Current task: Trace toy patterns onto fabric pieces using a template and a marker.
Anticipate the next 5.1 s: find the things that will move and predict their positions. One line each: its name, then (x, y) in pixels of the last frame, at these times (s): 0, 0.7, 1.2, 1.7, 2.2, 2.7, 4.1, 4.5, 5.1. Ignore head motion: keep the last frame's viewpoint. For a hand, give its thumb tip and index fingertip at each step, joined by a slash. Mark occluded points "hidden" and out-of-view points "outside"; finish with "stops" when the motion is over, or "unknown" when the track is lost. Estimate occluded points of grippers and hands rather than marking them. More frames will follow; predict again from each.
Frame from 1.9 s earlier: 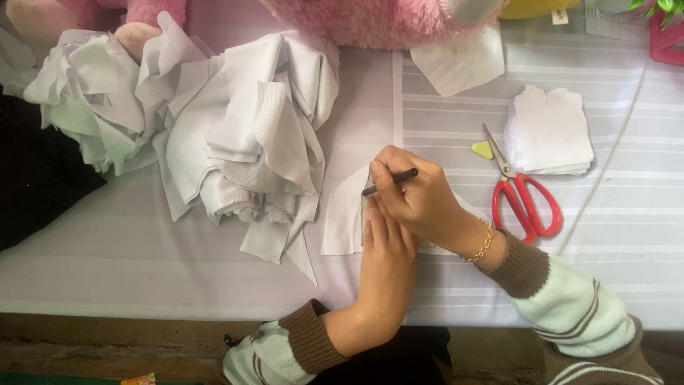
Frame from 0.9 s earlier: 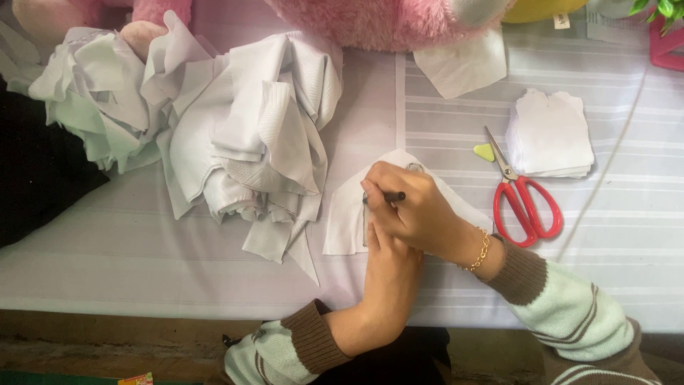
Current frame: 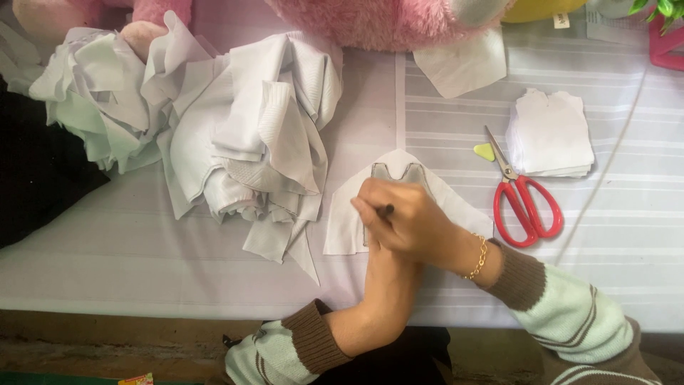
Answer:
black marker pen: (384, 212) (378, 227) (494, 168) (392, 221) (383, 225) (387, 222) (474, 218) (457, 228) (424, 261)
left hand: (394, 248)/(403, 240) (391, 251)/(407, 232) (398, 233)/(395, 209) (398, 245)/(404, 228) (391, 247)/(399, 231) (393, 250)/(401, 230) (372, 220)/(398, 218) (376, 232)/(404, 220) (374, 237)/(419, 228)
right hand: (356, 201)/(368, 219) (352, 222)/(372, 234) (477, 138)/(460, 172) (371, 209)/(376, 224) (359, 209)/(369, 230) (366, 211)/(368, 224) (436, 230)/(428, 220) (442, 241)/(432, 230) (431, 262)/(417, 264)

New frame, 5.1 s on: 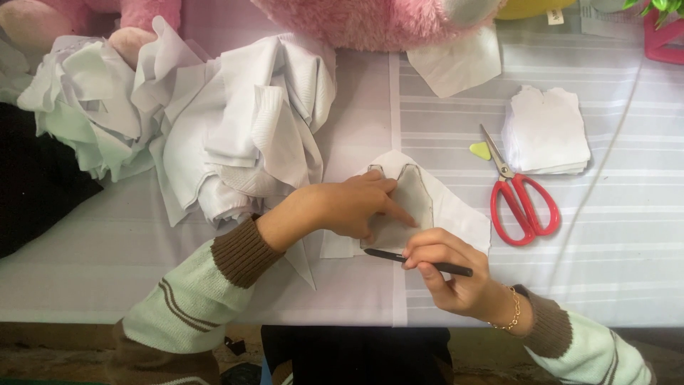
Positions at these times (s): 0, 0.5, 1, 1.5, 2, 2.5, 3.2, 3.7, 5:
black marker pen: (418, 261) (422, 260) (433, 256) (420, 263) (434, 259) (456, 257) (479, 254) (480, 255) (416, 281)
grey vest-shaped template: (397, 210) (397, 210) (397, 210) (397, 210) (397, 210) (397, 210) (397, 210) (397, 210) (393, 231)
left hand: (369, 237)/(414, 227) (363, 236)/(417, 227) (363, 241)/(409, 227) (362, 242)/(409, 228) (362, 240)/(407, 229) (360, 241)/(408, 229) (361, 240)/(409, 229) (364, 231)/(419, 228) (365, 178)/(355, 162)
right hand: (424, 262)/(411, 264) (425, 259)/(415, 262) (428, 255)/(422, 258) (419, 261)/(409, 265) (430, 253)/(423, 259) (452, 249)/(445, 257) (478, 249)/(469, 255) (486, 251)/(474, 255) (418, 277)/(428, 267)

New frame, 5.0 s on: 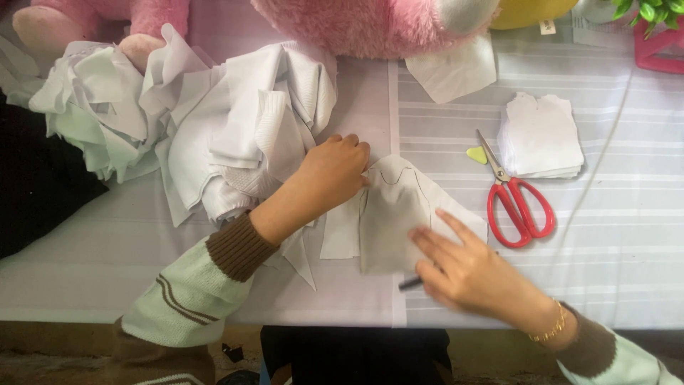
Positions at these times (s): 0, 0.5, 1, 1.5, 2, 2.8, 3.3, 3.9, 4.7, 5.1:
black marker pen: (417, 281) (418, 285) (463, 170) (499, 84) (514, 126) stops
grey vest-shaped template: (393, 232) (390, 247) (400, 231) (400, 231) (400, 231) (400, 231) (400, 231) (400, 231) (399, 234) (396, 247)
white fabric piece with traced outline: (402, 205) (402, 137) (431, 192) (469, 65) stops
white pentagonal fabric piece: hidden hidden hidden hidden (287, 158) (345, 185) (408, 176) (440, 208) (376, 114) (368, 96)
white fabric scrap: hidden hidden hidden (269, 121) (275, 113) (308, 162) (280, 76) (219, 73) stops
left hand: (366, 182)/(356, 166) (378, 109)/(364, 106) (415, 191)/(425, 169) (231, 111)/(239, 111) (331, 115)/(326, 120) (409, 166)/(404, 171) outside/(205, 25) (432, 226)/(438, 153) (370, 116)/(351, 111) (366, 107)/(362, 100)
right hand: (418, 279)/(428, 269) (411, 273)/(424, 273) (451, 187)/(464, 188) (496, 98)/(507, 105) (472, 120)/(485, 108) (403, 179)/(402, 187) (477, 146)/(483, 174) (489, 169)/(466, 185) (412, 214)/(416, 197) (405, 253)/(412, 211)

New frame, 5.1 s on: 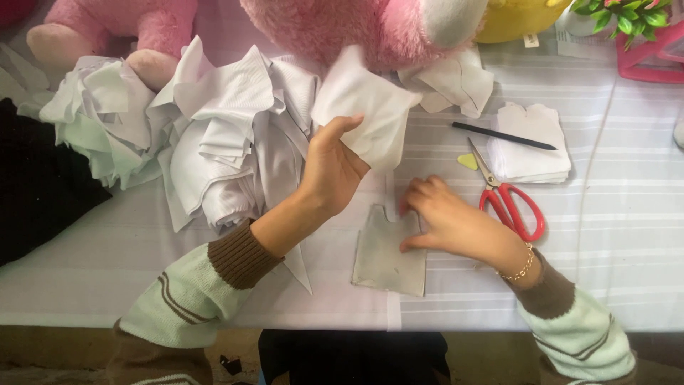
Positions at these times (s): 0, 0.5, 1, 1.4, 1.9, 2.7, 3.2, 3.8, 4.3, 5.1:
grey vest-shaped template: (391, 253) (443, 214) (522, 246) (550, 228) (512, 261) (521, 285) (486, 245) (391, 196) (394, 207) (397, 212)
white pentagonal fabric piece: (363, 109) (374, 113) (383, 160) (412, 147) (392, 183) (394, 203) (394, 212) stops
left hand: (361, 119)/(358, 113) (356, 113)/(369, 102) (366, 149)/(366, 132) (353, 148)/(361, 103) (341, 207)/(360, 190) (338, 226)/(346, 226) (425, 258)/(411, 239) (374, 184)/(369, 168) (368, 203)/(364, 168) (367, 211)/(369, 173)
right hand: (400, 260)/(408, 218) (441, 186)/(427, 169) (430, 211)/(445, 222) (469, 164)/(465, 170) (445, 217)/(438, 221) (463, 244)/(457, 245) (441, 175)/(444, 174) (414, 207)/(422, 142) (419, 212)/(414, 164) (421, 215)/(414, 169)

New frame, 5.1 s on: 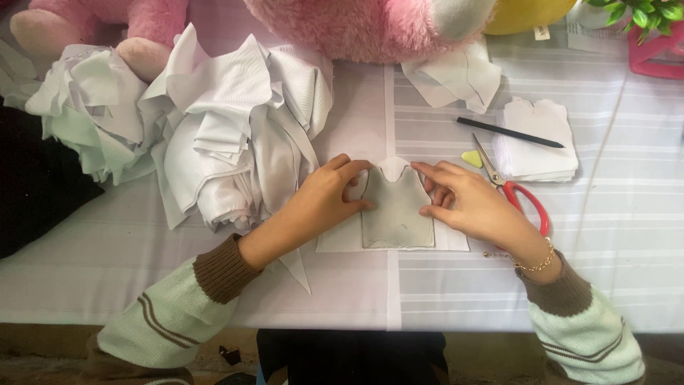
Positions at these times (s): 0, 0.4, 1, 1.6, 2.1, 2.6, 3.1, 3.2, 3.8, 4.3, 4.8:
left hand: (367, 208)/(369, 169) (367, 211)/(367, 173) (367, 211)/(365, 176) (366, 213)/(366, 175) (367, 214)/(363, 177) (367, 211)/(365, 181) (356, 180)/(362, 174) (359, 187)/(365, 175) (361, 198)/(363, 179) (363, 199)/(362, 181) (371, 207)/(372, 180)
right hand: (421, 213)/(415, 165) (416, 231)/(415, 168) (417, 231)/(415, 169) (416, 234)/(412, 170) (417, 232)/(412, 177) (420, 230)/(416, 182) (420, 231)/(415, 178) (420, 231)/(415, 176) (416, 233)/(414, 173) (417, 233)/(415, 166) (416, 234)/(413, 173)

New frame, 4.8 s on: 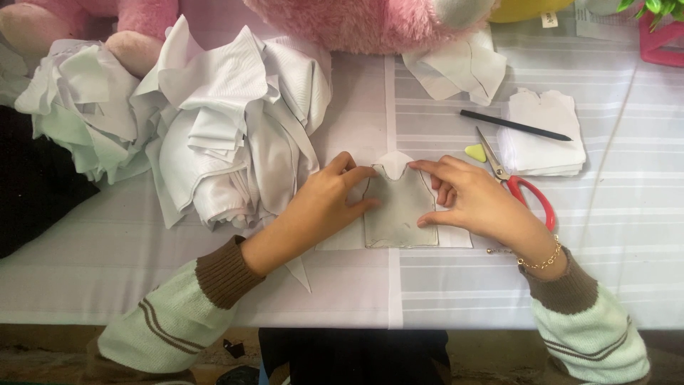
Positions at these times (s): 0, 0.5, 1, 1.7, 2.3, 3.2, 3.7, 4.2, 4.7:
left hand: (372, 203)/(373, 175) (375, 214)/(377, 174) (373, 212)/(375, 175) (376, 213)/(366, 189) (376, 213)/(362, 188) (374, 211)/(362, 187) (374, 211)/(361, 189) (374, 214)/(372, 182) (374, 212)/(371, 184)

